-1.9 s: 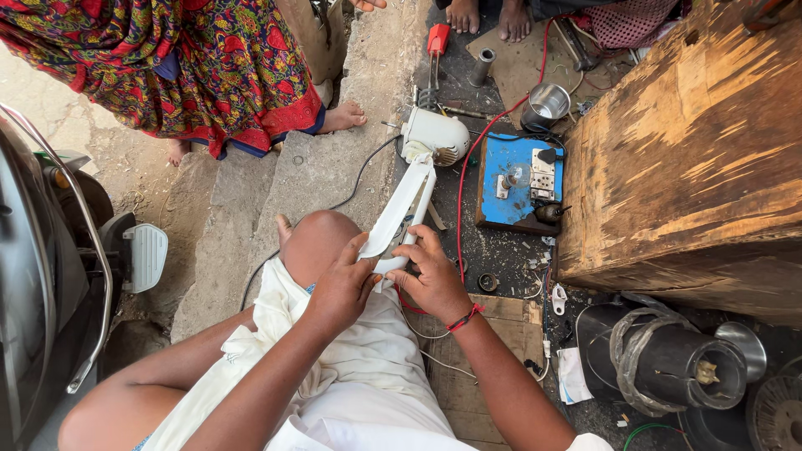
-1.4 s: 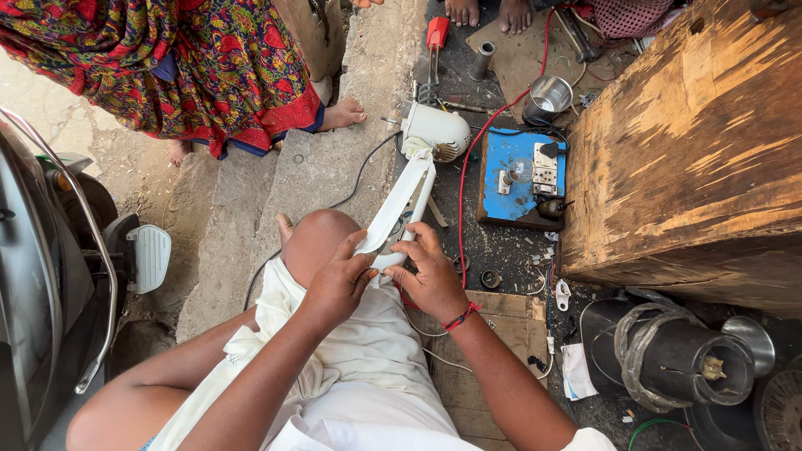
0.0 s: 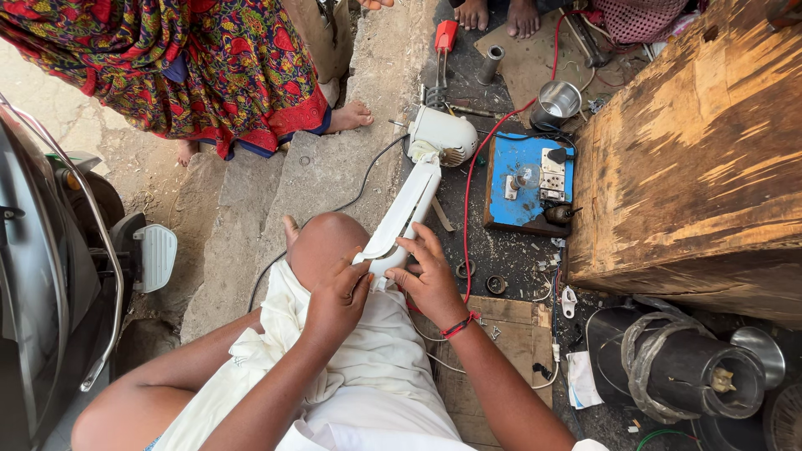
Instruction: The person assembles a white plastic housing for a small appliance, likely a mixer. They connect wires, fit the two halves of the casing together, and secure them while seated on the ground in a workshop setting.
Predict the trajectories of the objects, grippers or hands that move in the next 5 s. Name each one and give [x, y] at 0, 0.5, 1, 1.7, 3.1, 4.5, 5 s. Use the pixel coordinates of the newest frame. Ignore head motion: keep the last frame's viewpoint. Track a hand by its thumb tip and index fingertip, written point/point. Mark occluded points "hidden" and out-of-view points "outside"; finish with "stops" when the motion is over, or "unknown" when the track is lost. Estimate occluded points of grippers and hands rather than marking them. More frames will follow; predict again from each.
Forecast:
left hand: [369, 277]/[369, 263] [367, 280]/[367, 252] [378, 283]/[367, 252] [385, 280]/[368, 255] [404, 260]/[375, 238] [409, 259]/[377, 232] [399, 245]/[375, 237]
right hand: [387, 273]/[395, 239] [410, 252]/[420, 232] [408, 252]/[417, 237] [402, 253]/[414, 241] [422, 206]/[416, 203] [435, 174]/[419, 179] [438, 178]/[414, 174]

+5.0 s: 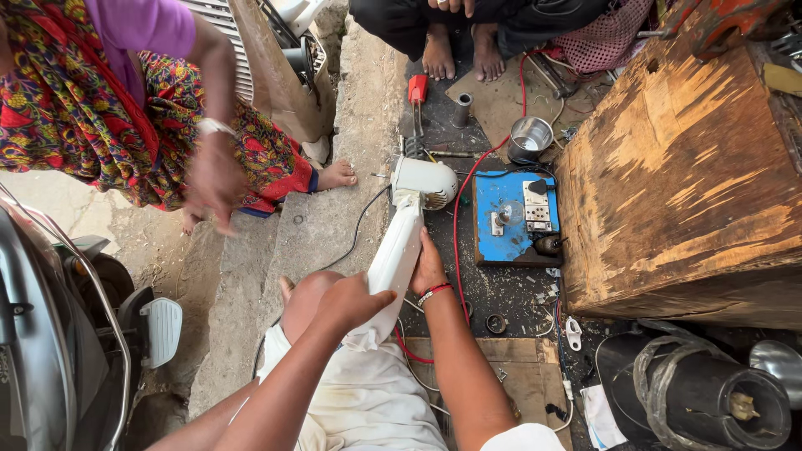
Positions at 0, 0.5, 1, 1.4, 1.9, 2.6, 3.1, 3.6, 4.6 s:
white plastic fan housing with motor head: [401, 244] [400, 247] [400, 244] [402, 240] [392, 241] [381, 241] [372, 242] [364, 242] [361, 246]
red power cord: [456, 203] [456, 203] [456, 203] [456, 203] [456, 203] [448, 217] [442, 221] stops
left hand: [391, 297]/[368, 290] [386, 288]/[383, 292] [394, 291]/[385, 298] [392, 280]/[388, 291] [367, 275]/[378, 289] [345, 274]/[351, 287] [350, 314]/[324, 278] stops
right hand: [424, 223]/[401, 222] [420, 214]/[398, 219] [413, 230]/[402, 234] [405, 232]/[403, 234] [424, 252]/[424, 246] [386, 300]/[384, 293] [362, 315]/[359, 307] [354, 311]/[349, 303] [359, 315]/[352, 302]

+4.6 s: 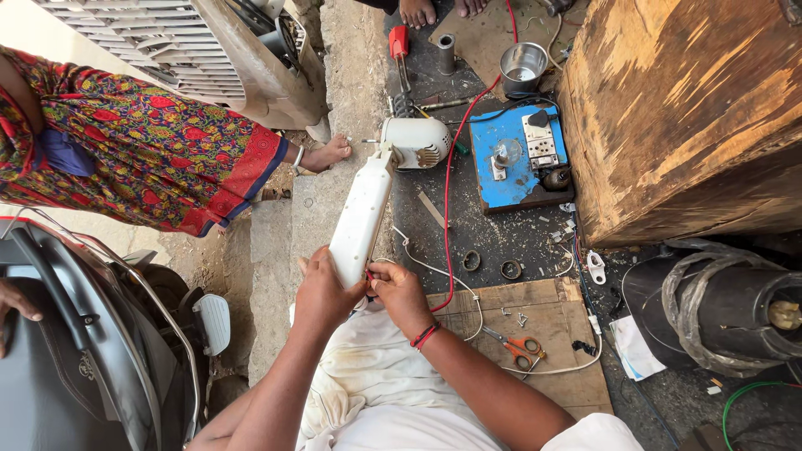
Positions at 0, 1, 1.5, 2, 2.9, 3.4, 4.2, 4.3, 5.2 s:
left hand: [366, 283]/[329, 251] [363, 287]/[330, 253] [363, 280]/[333, 249] [363, 281]/[339, 251] [354, 261]/[354, 254] [349, 253]/[353, 252] [346, 233]/[357, 238] [346, 232]/[356, 236] [345, 242]/[353, 242]
right hand: [374, 281]/[367, 269] [380, 286]/[375, 281] [378, 291]/[374, 287] [381, 262]/[375, 268] [375, 243]/[370, 248] [371, 245]/[368, 239] [386, 272]/[377, 278] stops

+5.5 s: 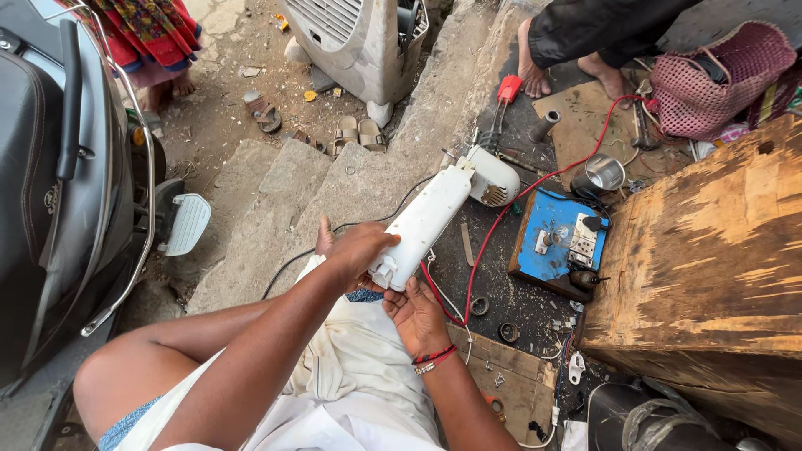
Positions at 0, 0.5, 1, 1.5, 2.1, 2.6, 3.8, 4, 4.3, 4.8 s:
left hand: [396, 236]/[395, 239] [397, 241]/[391, 235] [383, 239]/[351, 228] [382, 252]/[370, 233] [428, 238]/[421, 204] [421, 233]/[412, 220] [415, 212]/[397, 207] [404, 223]/[385, 223] [390, 231]/[373, 240] [396, 230]/[380, 239]
right hand: [413, 278]/[400, 276] [410, 279]/[397, 276] [390, 275]/[379, 280] [437, 222]/[445, 218] [444, 235]/[443, 224] [437, 237]/[442, 227] [428, 230]/[443, 220] [417, 246]/[434, 232] [418, 246]/[427, 236] [415, 241]/[414, 233]

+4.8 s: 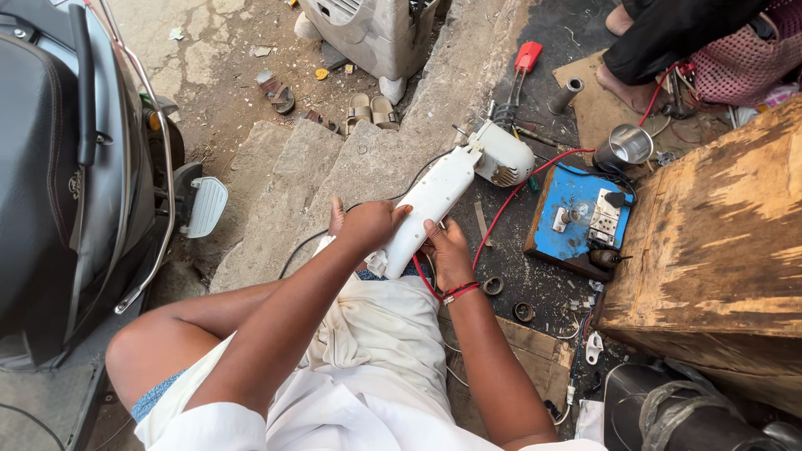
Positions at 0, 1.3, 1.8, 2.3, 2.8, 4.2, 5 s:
left hand: [408, 210]/[393, 219] [406, 285]/[373, 231] [412, 277]/[373, 229] [410, 274]/[372, 229] [408, 272]/[371, 230] [396, 262]/[365, 228] [396, 272]/[365, 233]
right hand: [428, 221]/[427, 213] [442, 219]/[440, 209] [441, 219]/[440, 208] [422, 239]/[434, 214] [415, 238]/[427, 214] [410, 253]/[409, 240] [413, 231]/[408, 229]

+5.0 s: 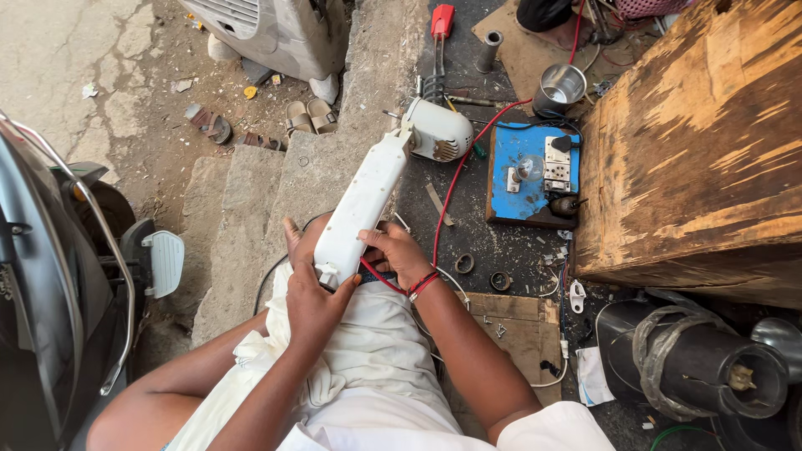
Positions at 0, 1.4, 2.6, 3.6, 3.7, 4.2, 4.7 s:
white plastic fan housing with motor head: [371, 194] [377, 197] [377, 215] [380, 194] [379, 193] [385, 186] [392, 193]
red power cord: [450, 190] [444, 196] [441, 174] stops
left hand: [358, 279]/[316, 249] [366, 287]/[317, 248] [355, 315]/[311, 266] [342, 259]/[322, 238] [328, 238]/[335, 240] [357, 231]/[355, 227] [368, 237]/[364, 240]
right hand: [363, 233]/[361, 231] [390, 239]/[392, 233] [373, 255]/[362, 256] [372, 224]/[370, 225] [372, 222]/[369, 224] [379, 210]/[375, 213] [389, 222]/[382, 223]

